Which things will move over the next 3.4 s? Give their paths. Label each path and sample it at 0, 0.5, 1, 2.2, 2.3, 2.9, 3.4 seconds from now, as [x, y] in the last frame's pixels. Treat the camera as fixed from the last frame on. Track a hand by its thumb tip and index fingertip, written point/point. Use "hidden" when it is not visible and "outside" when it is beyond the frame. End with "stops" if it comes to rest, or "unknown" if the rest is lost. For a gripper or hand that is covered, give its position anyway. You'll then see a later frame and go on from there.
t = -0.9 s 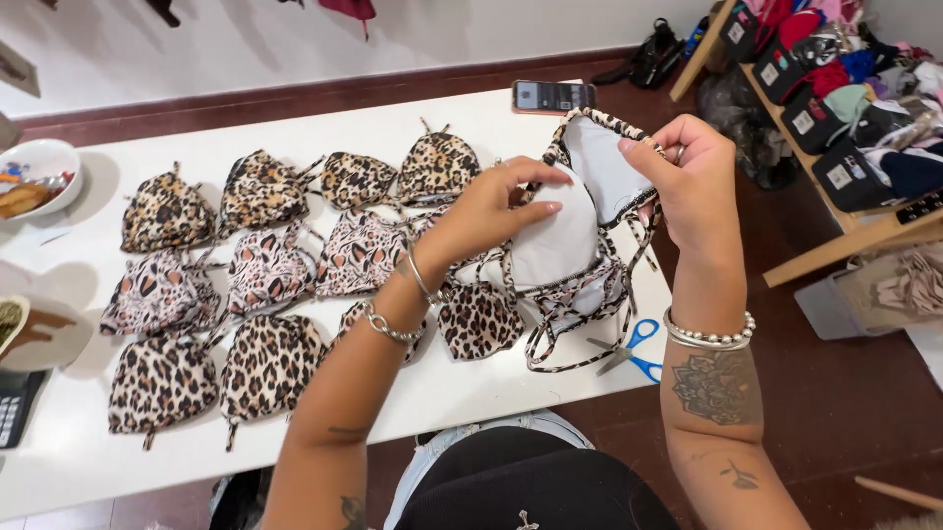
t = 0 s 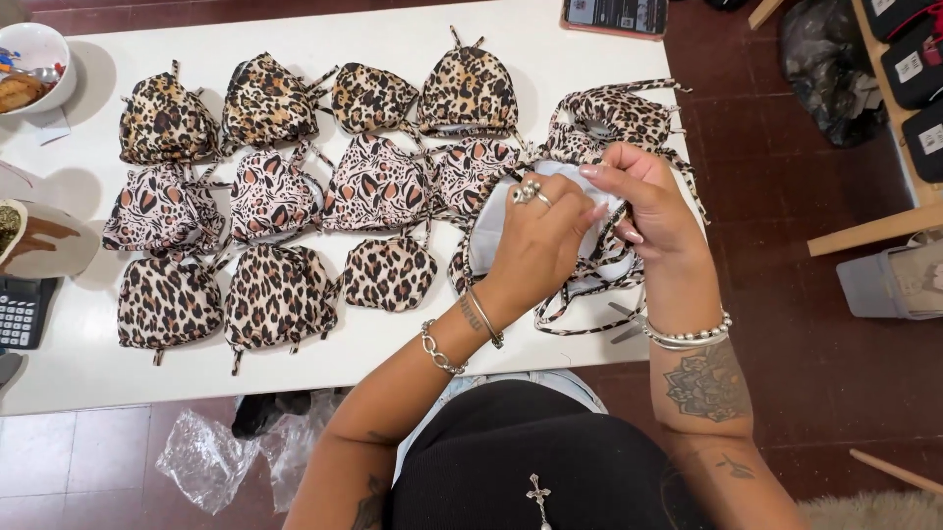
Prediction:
leopard-print bikini top with white lining: [553, 224] [589, 213] [596, 230] [609, 226] [612, 226] [620, 216] [615, 212]
blue-handled scissors: [634, 319] [634, 319] [634, 319] [661, 330] [674, 341] [724, 290] [668, 252]
left hand: [601, 209]/[588, 222] [642, 212]/[627, 210] [668, 226]/[660, 233] [681, 205]/[679, 204] [688, 207]/[663, 204] [684, 166]/[661, 179] [680, 169]/[660, 171]
right hand: [589, 165]/[603, 177] [646, 180]/[654, 189] [676, 199]/[668, 207] [696, 346]/[689, 315] [703, 359]/[701, 329] [765, 295]/[696, 293] [695, 248]/[645, 258]

